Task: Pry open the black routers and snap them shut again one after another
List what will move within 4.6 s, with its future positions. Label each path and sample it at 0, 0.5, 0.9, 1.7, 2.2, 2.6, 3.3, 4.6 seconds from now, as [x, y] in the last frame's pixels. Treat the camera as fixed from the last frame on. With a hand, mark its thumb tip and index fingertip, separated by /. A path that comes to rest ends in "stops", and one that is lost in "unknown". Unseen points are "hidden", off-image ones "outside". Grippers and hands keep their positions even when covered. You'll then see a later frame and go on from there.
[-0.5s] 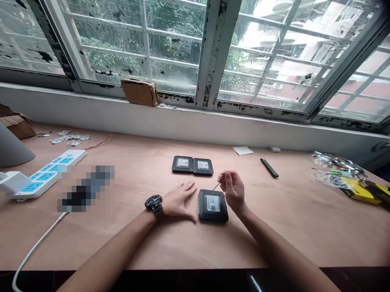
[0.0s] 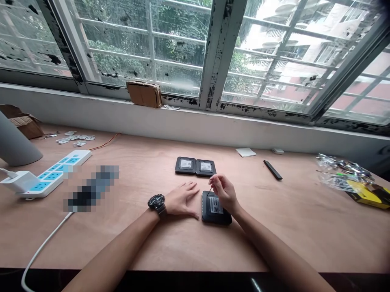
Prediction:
black router: [216, 208] [216, 208] [217, 208] [216, 207] [216, 207] [216, 207] [186, 206] [212, 206]
small red-handled screwdriver: [211, 187] [229, 179] [240, 191] [246, 190] stops
left hand: [198, 221]/[202, 189] [199, 222]/[203, 188] [212, 229]/[213, 189] [212, 230]/[210, 187] [212, 230]/[208, 186] unknown
right hand: [215, 179]/[210, 181] [231, 175]/[225, 172] [232, 191]/[230, 189] [210, 198]/[220, 194] [209, 195]/[221, 196] [215, 195]/[220, 192] [235, 204]/[233, 208] [237, 229]/[232, 189]

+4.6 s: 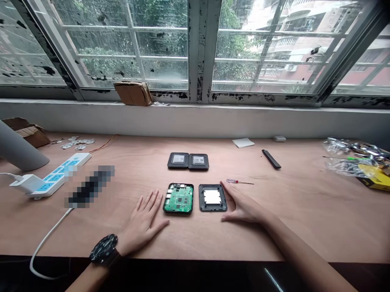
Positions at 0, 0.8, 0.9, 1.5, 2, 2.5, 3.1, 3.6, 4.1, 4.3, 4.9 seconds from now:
black router: [179, 199] [179, 199] [179, 199] [179, 199] [199, 200] [199, 200] [197, 200] [196, 199] [199, 199] [199, 198] [193, 194]
black router cover with label: [212, 197] [242, 190] [241, 187] [198, 195] [195, 196] [195, 197] [194, 198] [193, 197] [198, 197] [197, 196] [193, 193]
left hand: [166, 221]/[165, 194] [187, 213]/[194, 181] [185, 207]/[191, 180] [175, 178]/[178, 176] [175, 179]/[178, 177] [175, 179]/[178, 177] [175, 179]/[178, 177] [175, 179]/[178, 177] [197, 222]/[203, 214] [194, 217]/[202, 213] [180, 195]/[193, 187]
right hand: [226, 220]/[223, 181] [248, 181]/[242, 165] [245, 179]/[239, 162] [191, 212]/[187, 182] [189, 217]/[185, 185] [189, 217]/[185, 186] [189, 220]/[183, 187] [195, 220]/[188, 180] [205, 220]/[204, 184] [205, 218]/[202, 185] [221, 189]/[216, 186]

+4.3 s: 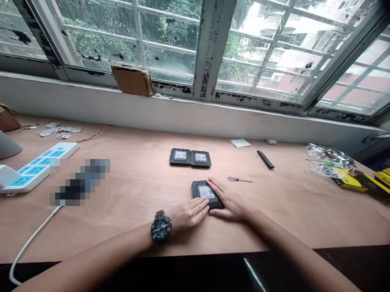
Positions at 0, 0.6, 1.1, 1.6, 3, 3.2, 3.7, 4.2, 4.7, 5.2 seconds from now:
black router: [207, 195] [201, 191] [207, 195] [211, 201] [211, 201] [211, 201] [214, 201] [209, 200] [166, 180] [160, 156]
small red-handled screwdriver: [239, 179] [239, 179] [239, 173] [226, 180] [205, 180] [206, 180] [230, 169] [230, 178] [236, 180] [236, 180]
black router cover with label: [207, 192] [202, 189] [207, 194] [211, 199] [211, 199] [211, 199] [214, 199] [209, 197] [166, 178] [160, 154]
left hand: [202, 213]/[210, 209] [186, 192]/[200, 184] [200, 207]/[204, 190] [191, 189]/[195, 183] [182, 179]/[185, 177] [182, 179]/[184, 177] [193, 202]/[207, 193] [214, 221]/[219, 200] [173, 192]/[176, 177] [172, 165]/[171, 152]
right hand: [212, 214]/[209, 182] [226, 186]/[221, 183] [235, 175]/[234, 172] [230, 177]/[228, 173] [210, 172]/[204, 171] [207, 176]/[205, 173] [225, 169]/[227, 169] [221, 179]/[223, 179] [216, 178]/[214, 171] [195, 174]/[197, 161]

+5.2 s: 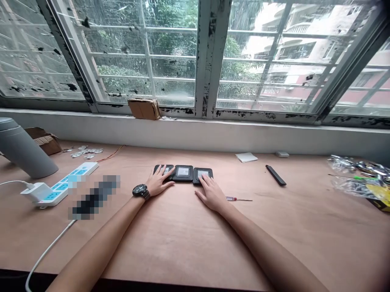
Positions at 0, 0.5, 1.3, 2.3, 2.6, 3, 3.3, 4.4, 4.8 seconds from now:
black router: [163, 173] [178, 172] [183, 172] stops
black router: [204, 176] [208, 214] [208, 213] [211, 213] stops
black router: [183, 173] [197, 173] [202, 173] stops
small red-handled screwdriver: [238, 200] [238, 200] [233, 198] [224, 192] [221, 194] [221, 196] [214, 191] [232, 181] [233, 196]
black router cover with label: [163, 171] [178, 170] [183, 170] stops
black router cover with label: [204, 174] [209, 212] [208, 211] [211, 212] stops
left hand: [174, 182]/[174, 168] [188, 179]/[191, 171] [204, 236]/[205, 199] [210, 236]/[210, 200] [209, 233]/[208, 202] [208, 233]/[209, 200] [199, 221]/[200, 193] [194, 236]/[200, 196] [206, 235]/[206, 197]
right hand: [196, 192]/[199, 178] [203, 246]/[203, 218] [228, 198]/[231, 199] [227, 191]/[225, 183] [223, 191]/[220, 188] [224, 188]/[220, 191] [222, 181]/[215, 185] [227, 181]/[223, 177] [226, 199]/[223, 196]

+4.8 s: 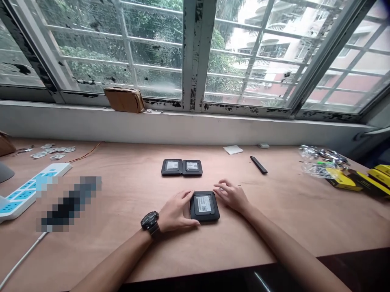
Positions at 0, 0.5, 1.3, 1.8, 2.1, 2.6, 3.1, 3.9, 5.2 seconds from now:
black router: [205, 206] [201, 203] [200, 204] [200, 203] [198, 204] [171, 205] [179, 202] [180, 203] [193, 201]
small red-handled screwdriver: [223, 187] [232, 188] stops
black router cover with label: [205, 204] [201, 202] [199, 203] [200, 202] [200, 203] [206, 206] [208, 202] [209, 202] [192, 198]
left hand: [200, 227]/[198, 190] [195, 221]/[193, 187] [196, 221]/[193, 185] [197, 221]/[196, 188] [198, 221]/[198, 189] [169, 225]/[160, 200] [176, 216]/[171, 190] [166, 221]/[167, 188] [168, 192]/[170, 187]
right hand: [217, 191]/[214, 188] [200, 196]/[208, 190] [192, 195]/[204, 191] [193, 194]/[205, 191] [197, 193]/[204, 190] [214, 204]/[214, 207] [222, 200]/[217, 203] [217, 215]/[213, 184] [181, 220]/[177, 187]

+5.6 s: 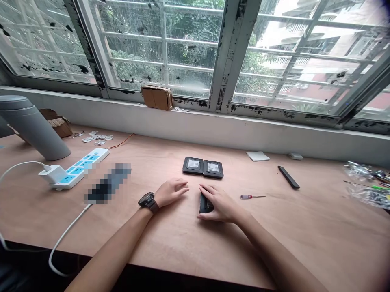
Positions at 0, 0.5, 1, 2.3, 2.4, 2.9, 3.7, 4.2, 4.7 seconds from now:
black router: [213, 202] [213, 204] [214, 205] [219, 208] [222, 208] stops
small red-handled screwdriver: [252, 196] [252, 196] [252, 196] [250, 189] [251, 179] [236, 188] [234, 183] [217, 188] [247, 178]
black router cover with label: [213, 200] [213, 201] [214, 202] [219, 206] [222, 206] stops
left hand: [189, 190]/[191, 185] [188, 190]/[190, 186] [205, 221]/[210, 209] [213, 225]/[212, 196] [216, 227]/[216, 197] [211, 217]/[215, 195] [202, 199]/[204, 190] [201, 197]/[203, 190] [198, 196]/[206, 189]
right hand: [200, 220]/[197, 187] [200, 224]/[201, 187] [221, 227]/[225, 193] [247, 190]/[245, 189] [250, 181]/[248, 178] [242, 186]/[237, 181] [243, 176]/[241, 176] [222, 182]/[214, 179] [243, 179]/[243, 178]

